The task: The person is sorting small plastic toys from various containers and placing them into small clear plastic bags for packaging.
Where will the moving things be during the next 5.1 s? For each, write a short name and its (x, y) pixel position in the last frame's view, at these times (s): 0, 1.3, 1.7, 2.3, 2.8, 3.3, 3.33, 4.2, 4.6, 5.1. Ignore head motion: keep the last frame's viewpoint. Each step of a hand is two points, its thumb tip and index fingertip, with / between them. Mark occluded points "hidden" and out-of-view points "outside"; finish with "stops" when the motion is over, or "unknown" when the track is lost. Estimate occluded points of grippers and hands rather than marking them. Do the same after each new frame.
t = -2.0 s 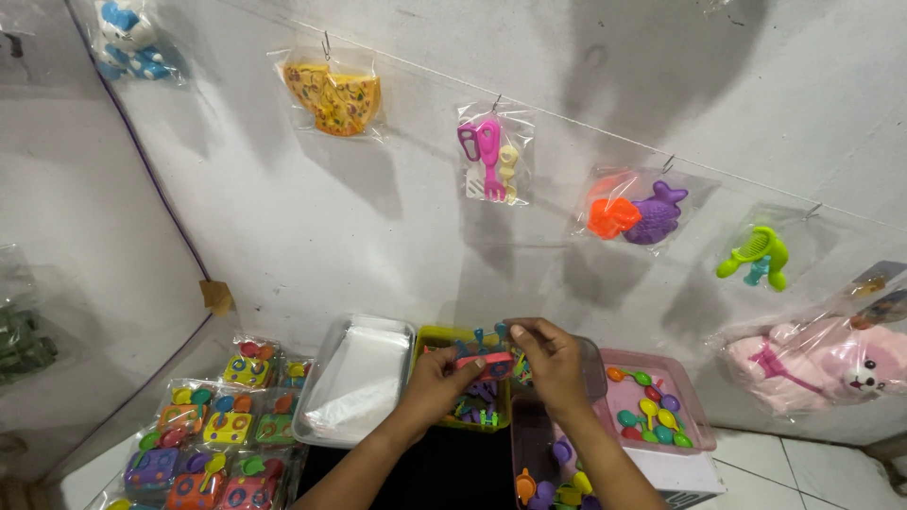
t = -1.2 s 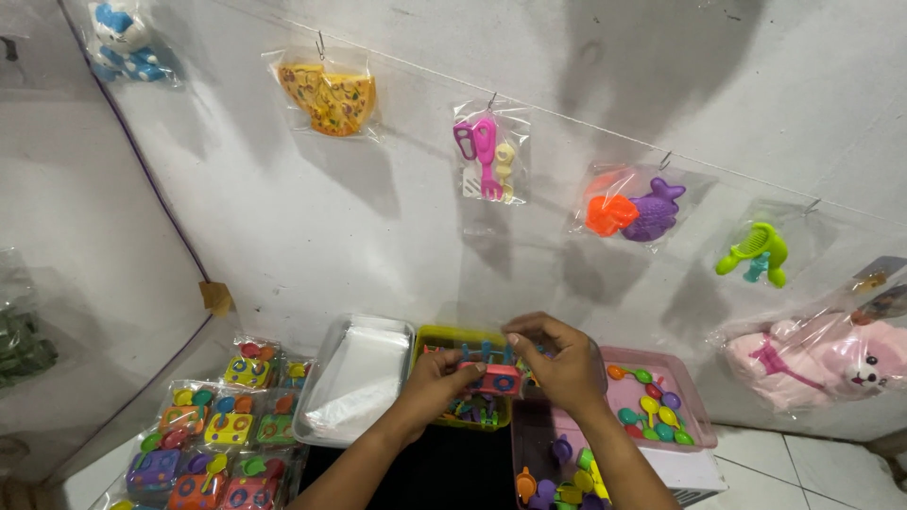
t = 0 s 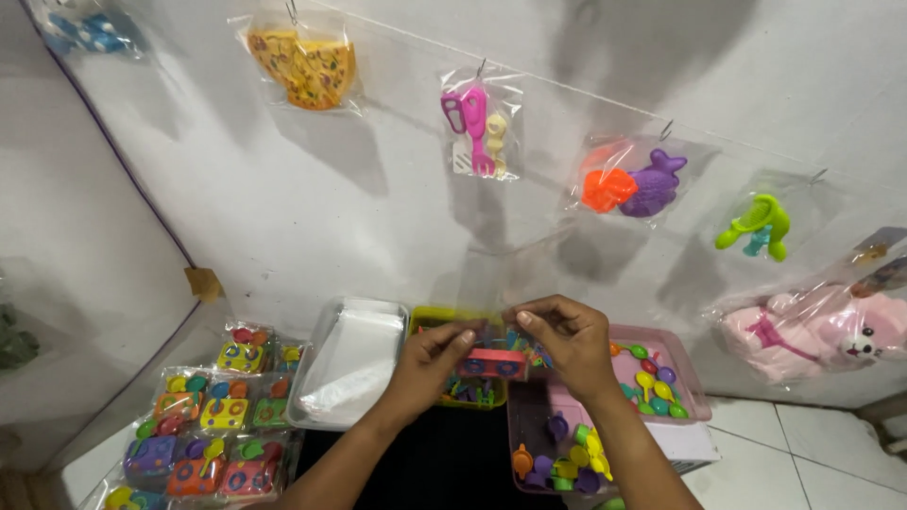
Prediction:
clear plastic bag with pink toy stove: (493, 344) (453, 330) (438, 326) (424, 336) (441, 349) (464, 348) (465, 348) (443, 356) (451, 364) (454, 359)
small teal toy utensil: hidden hidden hidden (481, 331) (558, 302) (547, 297) (546, 297) (525, 287) (492, 294) (482, 336)
left hand: (475, 336)/(490, 322) (434, 308)/(439, 300) (423, 306)/(428, 298) (411, 312)/(418, 305) (429, 328)/(434, 320) (462, 352)/(468, 337) (464, 353)/(469, 338) (449, 312)/(444, 308) (470, 328)/(465, 318) (474, 328)/(469, 317)
right hand: (519, 315)/(515, 311) (490, 368)/(486, 362) (443, 392)/(442, 363) (479, 331)/(476, 319) (554, 285)/(550, 301) (468, 320)/(479, 342) (471, 320)/(483, 340) (519, 306)/(518, 302) (492, 318)/(481, 304) (493, 324)/(482, 317)

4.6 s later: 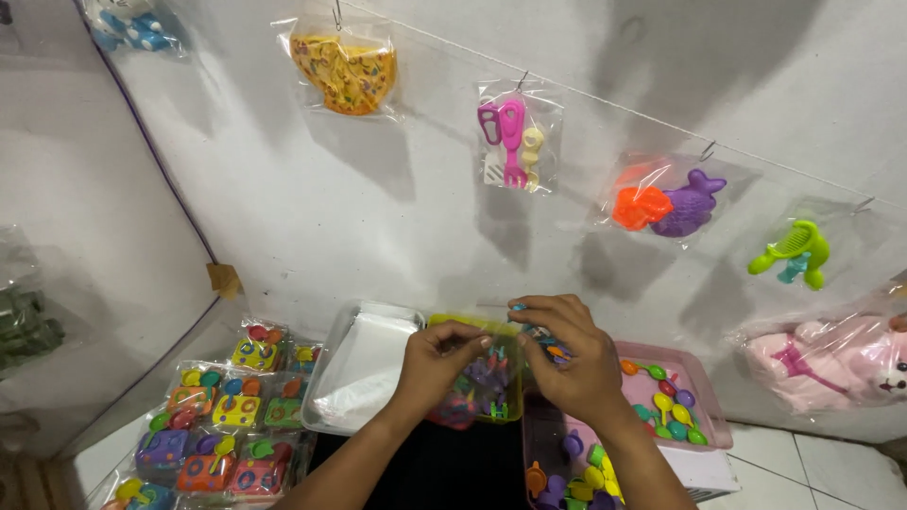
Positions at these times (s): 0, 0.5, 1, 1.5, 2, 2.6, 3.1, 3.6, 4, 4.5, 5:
clear plastic bag with pink toy stove: (473, 377) (476, 372) (457, 369) (446, 373) (441, 371) (439, 381) (476, 395) (485, 393) (486, 395) (482, 388) (488, 386)
small teal toy utensil: (517, 307) (504, 350) (459, 482) (458, 480) (458, 479) (479, 417) (519, 339) (525, 348) (524, 354) (514, 357) (504, 360)
left hand: (493, 341)/(487, 330) (496, 341)/(491, 329) (465, 320)/(461, 312) (456, 321)/(457, 318) (452, 327)/(453, 323) (453, 337)/(452, 333) (497, 366)/(494, 358) (507, 369)/(505, 362) (508, 371)/(506, 366) (497, 351)/(492, 339) (487, 421)/(493, 362)
right hand: (520, 333)/(510, 319) (519, 339)/(509, 331) (540, 330)/(540, 324) (469, 481)/(453, 479) (470, 477)/(469, 476) (490, 420)/(496, 410) (533, 347)/(531, 335) (534, 351)/(526, 333) (532, 355)/(522, 335) (519, 365)/(537, 309) (511, 355)/(514, 344)

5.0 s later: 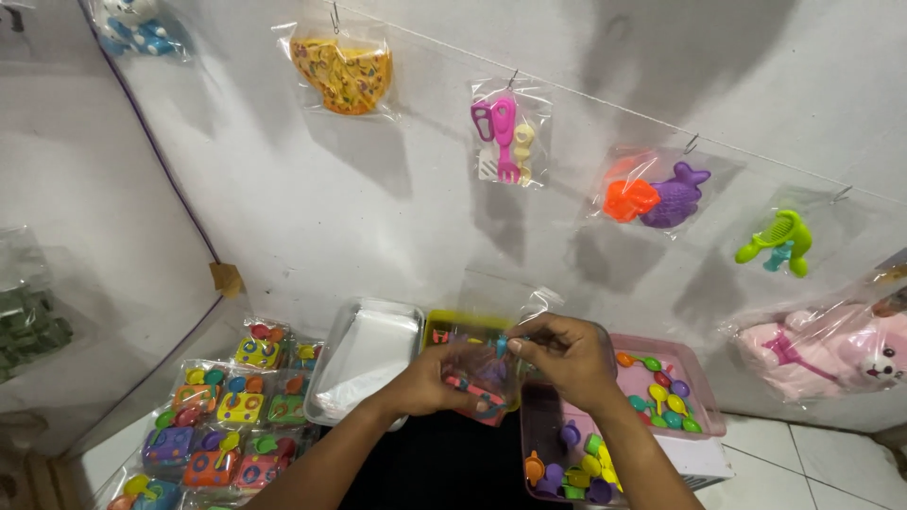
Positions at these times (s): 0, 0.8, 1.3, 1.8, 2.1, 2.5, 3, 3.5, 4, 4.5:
clear plastic bag with pink toy stove: (486, 375) (494, 377) (497, 376) (498, 379) (501, 379) (502, 378) (502, 371) (504, 365) (504, 358) (504, 355)
small teal toy utensil: (500, 346) (502, 349) (503, 350) (504, 353) (502, 357) (500, 371) (498, 363) (498, 356) stops
left hand: (485, 409)/(491, 353) (503, 387)/(508, 375) (507, 384)/(513, 371) (509, 387)/(515, 376) (511, 387)/(517, 375) (507, 386)/(510, 371) (505, 385)/(499, 373) (501, 377)/(497, 365) (496, 382)/(501, 353) (484, 365)/(502, 353)
right hand: (508, 344)/(511, 334) (520, 335)/(519, 329) (521, 333)/(521, 327) (521, 341)/(523, 337) (518, 340)/(519, 337) (509, 352)/(511, 341) (505, 352)/(504, 349) (503, 342)/(506, 357) (501, 346)/(494, 353) (510, 336)/(493, 334)

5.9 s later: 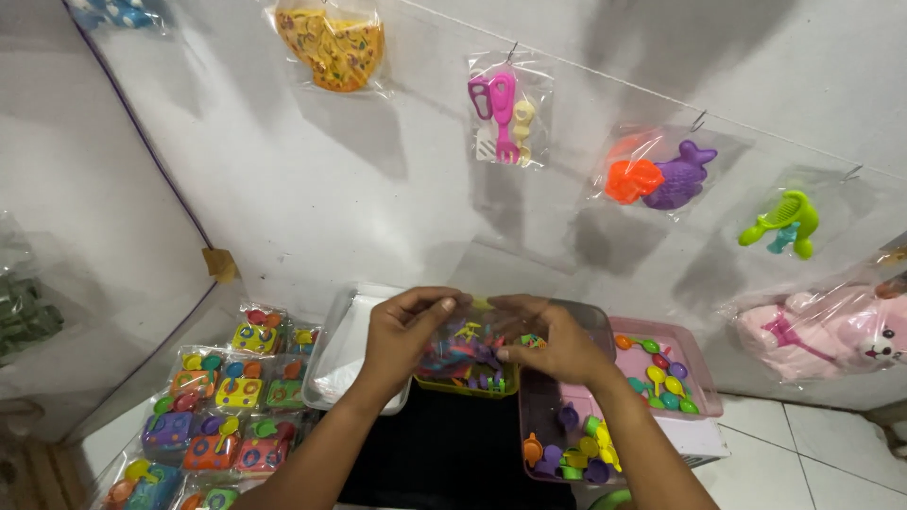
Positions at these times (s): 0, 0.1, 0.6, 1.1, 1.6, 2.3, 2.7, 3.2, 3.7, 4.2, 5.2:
clear plastic bag with pink toy stove: (465, 337) (454, 332) (436, 316) (428, 316) (430, 315) (457, 342) (482, 345) (486, 345) (484, 354) (484, 362) (500, 354)
small purple toy utensil: hidden hidden hidden hidden hidden (580, 272) (537, 294) (541, 295) (519, 313) (512, 318) (518, 284)
left hand: (457, 301)/(462, 290) (448, 297)/(452, 284) (424, 286)/(428, 273) (422, 286)/(426, 276) (420, 288)/(425, 277) (458, 317)/(462, 306) (479, 328)/(482, 318) (482, 330)/(485, 321) (484, 329)/(493, 326) (481, 326)/(493, 317) (488, 380)/(500, 344)
right hand: (496, 352)/(492, 305) (491, 350)/(487, 325) (474, 367)/(473, 358) (480, 362)/(481, 353) (477, 326)/(473, 319) (588, 271)/(587, 252) (548, 295)/(538, 283) (550, 297)/(542, 286) (525, 311)/(514, 297) (515, 306)/(508, 282) (517, 302)/(517, 297)

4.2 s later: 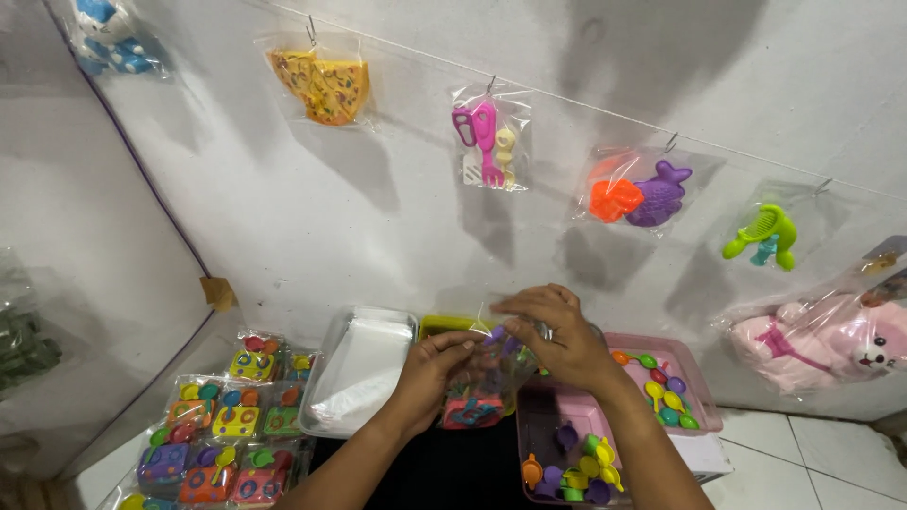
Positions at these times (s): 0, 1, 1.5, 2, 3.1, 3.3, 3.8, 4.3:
clear plastic bag with pink toy stove: (478, 382) (493, 374) (494, 372) (490, 362) (490, 360) (489, 356) stops
small purple toy utensil: (503, 337) (508, 304) (494, 365) (484, 348) (479, 354) (482, 358) (482, 374) (478, 372)
left hand: (474, 346)/(486, 337) (483, 401)/(495, 364) (491, 388)/(497, 380) (487, 372)/(493, 359) (483, 375)/(490, 348) (486, 383)/(491, 344) (483, 357)/(494, 347) (473, 339)/(491, 337)
right hand: (506, 326)/(498, 302) (508, 321)/(508, 317) (505, 341)/(500, 321) (498, 352)/(503, 349) (491, 338)/(492, 337) (495, 331)/(497, 340) (488, 340)/(487, 339) (500, 320)/(492, 324)

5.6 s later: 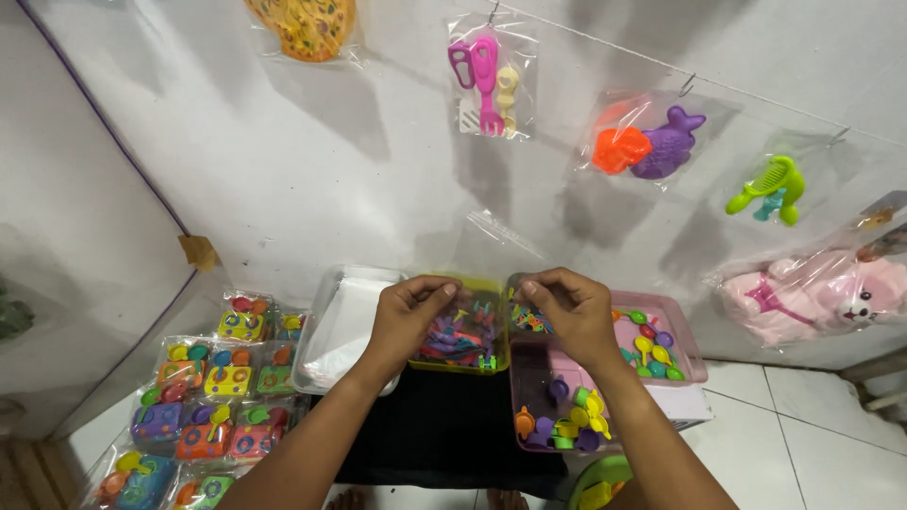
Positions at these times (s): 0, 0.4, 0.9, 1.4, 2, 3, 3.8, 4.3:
clear plastic bag with pink toy stove: (471, 316) (486, 326) (468, 372) (503, 316) (478, 324) (473, 329) (483, 353) (486, 340)
yellow toy cup: hidden hidden hidden hidden (592, 402) (582, 369) (547, 278) (536, 292)
left hand: (454, 288)/(462, 280) (464, 296)/(472, 297) (496, 326)/(516, 330) (485, 296)/(491, 279) (478, 297)/(481, 288) (475, 299)/(476, 291) (500, 322)/(500, 310) (494, 314)/(492, 308)
right hand: (527, 283)/(519, 283) (532, 279)/(517, 268) (485, 318)/(489, 308) (525, 283)/(527, 276) (595, 376)/(593, 374) (587, 362)/(584, 362) (558, 275)/(554, 270) (545, 293)/(539, 289)

